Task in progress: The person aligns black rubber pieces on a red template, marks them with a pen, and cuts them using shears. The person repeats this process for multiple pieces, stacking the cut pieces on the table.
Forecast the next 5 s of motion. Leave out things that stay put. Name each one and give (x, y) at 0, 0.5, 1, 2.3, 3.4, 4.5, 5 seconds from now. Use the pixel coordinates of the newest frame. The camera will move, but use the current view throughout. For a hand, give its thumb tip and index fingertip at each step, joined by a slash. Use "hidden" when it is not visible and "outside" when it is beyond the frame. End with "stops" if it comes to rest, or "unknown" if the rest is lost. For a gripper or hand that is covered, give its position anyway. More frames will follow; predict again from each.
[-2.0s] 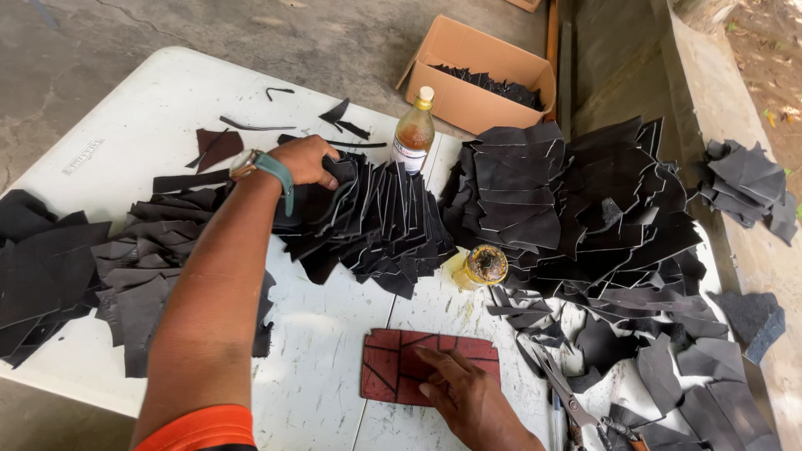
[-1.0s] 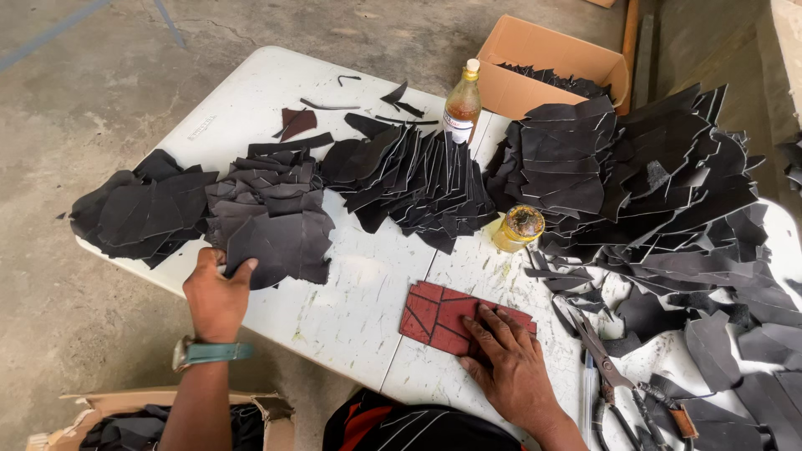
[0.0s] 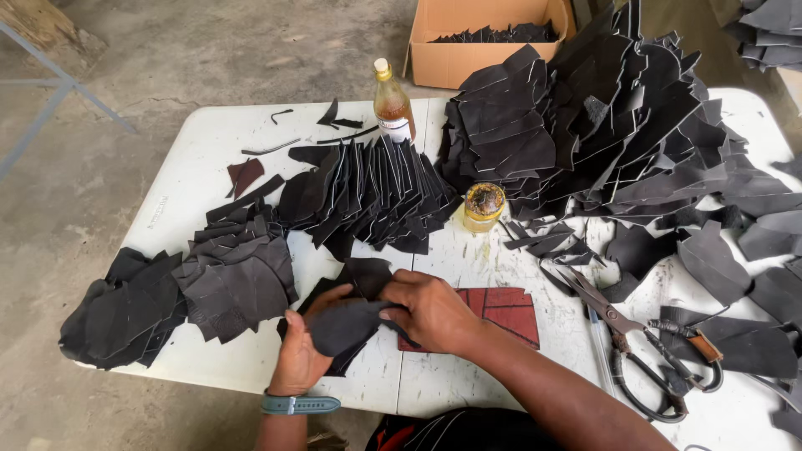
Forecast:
black patchwork rubber sheet: (347, 324) (481, 289) (449, 312) (455, 315) (451, 318) (453, 326) (453, 326)
darker black patchwork rubber sheet: (345, 294) (316, 317) stops
left hand: (288, 317)/(335, 297) (404, 308)/(409, 303) (405, 333)/(396, 311) (419, 302)/(403, 280) (406, 304)/(410, 291) (411, 299)/(411, 299) (411, 297)/(410, 297)
right hand: (384, 318)/(384, 304) (490, 319)/(495, 306) (514, 374)/(525, 329) (527, 354)/(530, 315) (520, 363)/(525, 315) (520, 361)/(520, 328) (521, 360)/(517, 328)

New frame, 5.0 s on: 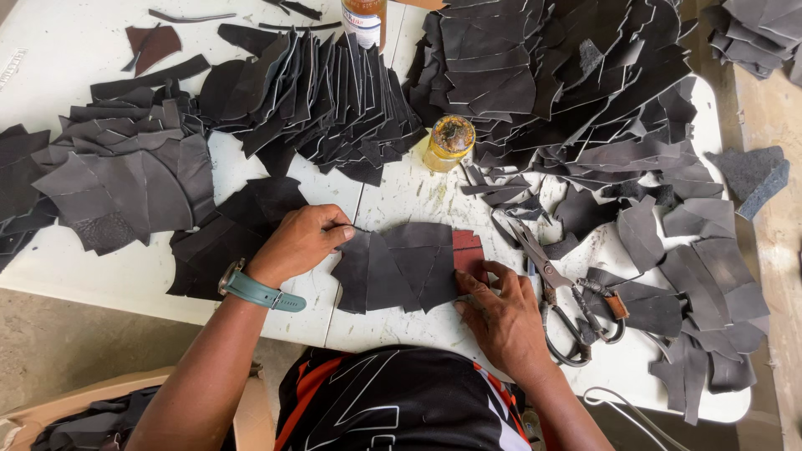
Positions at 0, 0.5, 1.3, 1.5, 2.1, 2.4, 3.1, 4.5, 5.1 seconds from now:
black patchwork rubber sheet: (396, 268) (398, 272) (394, 271) (394, 269) (388, 273) (382, 274) (373, 261) stops
rectangular black rubber scrap: (639, 304) (639, 304) (639, 304) (639, 304) (639, 304) (639, 304) (639, 304) (585, 233) (552, 277)
left hand: (351, 232)/(348, 232) (379, 241)/(370, 228) (352, 247)/(346, 233) (352, 247)/(344, 232) (350, 249)/(341, 238) (344, 249)/(338, 239) (403, 282)/(390, 261) (428, 287)/(426, 245) (425, 286)/(423, 247)
right hand: (460, 307)/(461, 275) (461, 310)/(448, 278) (459, 310)/(457, 273) (460, 310)/(461, 266) (462, 318)/(448, 281) (459, 317)/(446, 283) (454, 322)/(434, 290) (618, 264)/(617, 238) (595, 253)/(584, 242)

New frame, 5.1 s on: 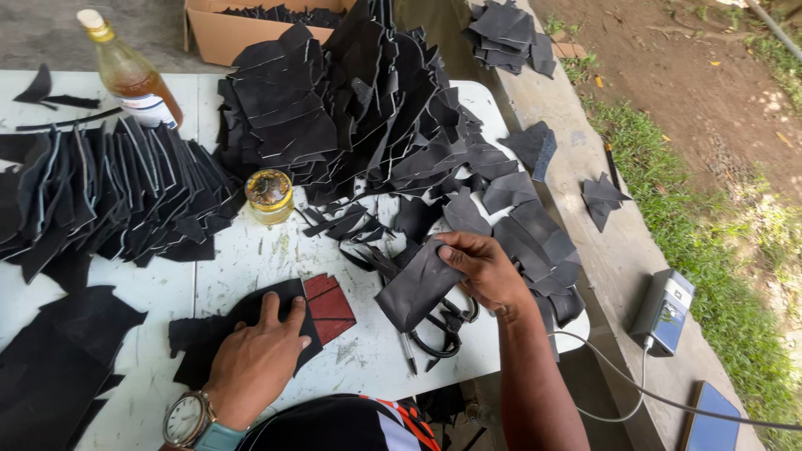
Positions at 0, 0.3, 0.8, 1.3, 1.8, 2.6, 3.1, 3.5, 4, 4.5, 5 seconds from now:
rectangular black rubber scrap: (420, 286) (385, 298) (341, 303) (317, 305) (336, 301) (408, 267) stops
long jagged black rubber scrap: (537, 323) (537, 323) (537, 323) (537, 323) (537, 323) (535, 303) (521, 305) (509, 283) (415, 278) (420, 284) (463, 283)
bunch of overlapping black rubber scraps: (539, 247) (539, 247) (539, 247) (539, 247) (539, 247) (539, 247) (539, 247) (539, 247) (539, 247) (539, 247) (521, 236)
left hand: (308, 338)/(297, 299) (302, 342)/(291, 303) (310, 339)/(303, 299) (324, 339)/(311, 306) (328, 346)/(306, 301) stops
right hand: (445, 253)/(436, 245) (377, 259)/(371, 248) (327, 274)/(330, 253) (343, 335)/(335, 310) (359, 320)/(360, 283) (521, 316)/(555, 288) (520, 297)/(517, 284) (527, 292)/(537, 250) (427, 283)/(444, 253) (439, 287)/(448, 262) (506, 279)/(527, 230)

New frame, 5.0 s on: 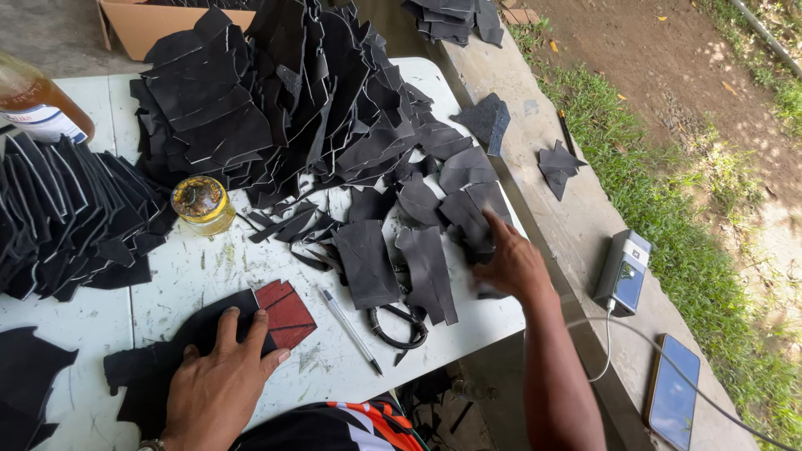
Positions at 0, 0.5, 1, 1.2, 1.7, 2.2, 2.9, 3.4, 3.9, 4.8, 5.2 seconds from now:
notched black rubber strip: hidden (516, 215) (520, 197) (460, 225) (445, 246) (287, 312) (279, 313) (278, 317) (276, 314) (269, 323) (261, 310)
bunch of overlapping black rubber scraps: (479, 219) (521, 219) (523, 200) (485, 216) (463, 241) stops
left hand: (285, 356)/(254, 315) (286, 354)/(256, 314) (283, 355)/(254, 315) (284, 354)/(255, 314) (253, 351)/(254, 310) (243, 359)/(254, 317) (266, 348)/(261, 313) (263, 354)/(233, 313) (276, 380)/(244, 310) (269, 361)/(243, 317) (265, 360)/(245, 308)
right hand: (470, 262)/(487, 210) (532, 214)/(524, 216) (531, 217)/(527, 198) (475, 260)/(475, 227) (451, 250)/(460, 224) (314, 304)/(317, 272) (301, 339)/(310, 279) (297, 351)/(307, 287) (300, 348)/(275, 318) (308, 360)/(299, 321) (284, 359)/(274, 311)

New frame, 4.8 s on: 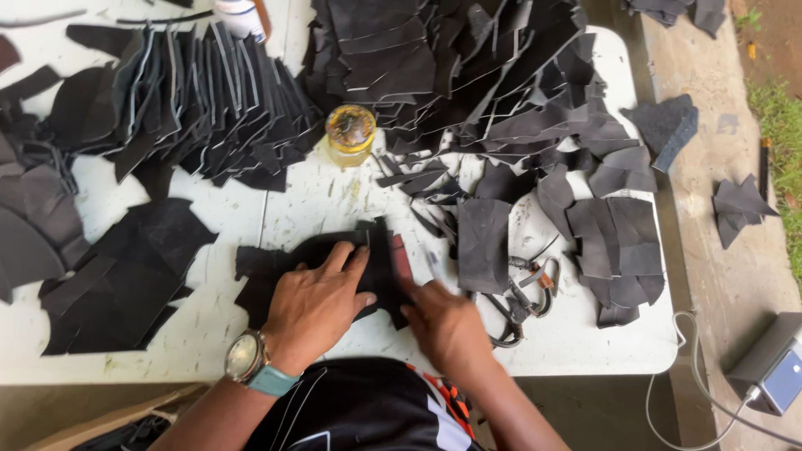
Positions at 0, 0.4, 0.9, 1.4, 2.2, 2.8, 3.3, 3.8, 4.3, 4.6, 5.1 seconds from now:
clear white pen: (435, 267) (435, 267) (435, 267) (435, 267) (435, 267) (435, 267) (435, 267) (451, 339) (502, 298) (396, 233) (367, 213)
left hand: (373, 303)/(359, 255) (371, 301)/(364, 248) (282, 249)/(288, 218) (309, 252)/(321, 239) (360, 296)/(355, 255) (364, 295)/(357, 257) (358, 301)/(350, 267) (366, 299)/(356, 249) stops
right hand: (405, 315)/(407, 276) (390, 307)/(393, 259) (382, 301)/(377, 268) (382, 297)/(374, 265) (391, 323)/(397, 284) (393, 323)/(385, 284) (440, 270)/(449, 247) (417, 338)/(433, 307) (472, 299)/(474, 291) (388, 239)/(389, 226) (369, 229)/(371, 219)

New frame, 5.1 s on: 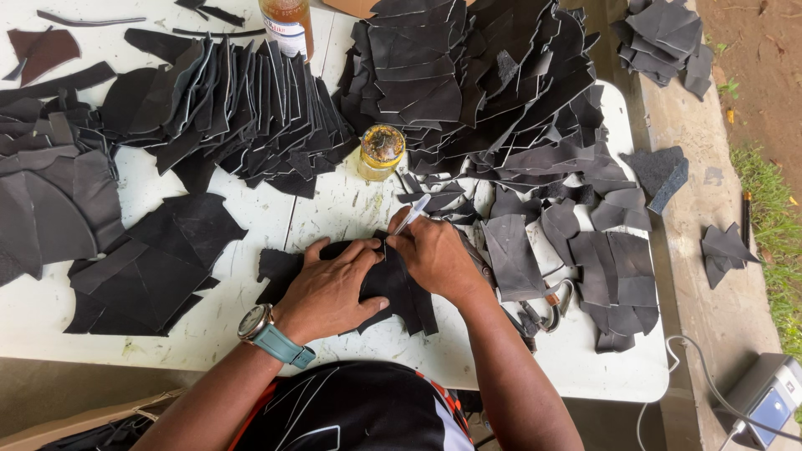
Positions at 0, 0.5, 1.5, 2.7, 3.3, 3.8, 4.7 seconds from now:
notched black rubber strip: (409, 288) (409, 288) (409, 288) (498, 257) (495, 230) (524, 179) (563, 130)
clear white pen: (410, 217) (404, 236) (418, 268) (495, 325) (495, 325) (495, 325) hidden
large black-handled metal shears: (516, 301) (516, 301) (516, 301) (543, 316) (636, 315) (576, 287) (523, 292)
left hand: (381, 307)/(376, 258) (383, 304)/(376, 262) (383, 307)/(377, 255) (454, 251)/(456, 218) (446, 246)/(431, 244) (486, 242)/(500, 196) (510, 187)/(526, 143)
right hand: (391, 238)/(394, 229) (391, 257)/(392, 245) (399, 303)/(401, 290) (546, 339)/(556, 326) (531, 320)/(547, 304) (487, 283)/(489, 290) (433, 288)/(442, 298)

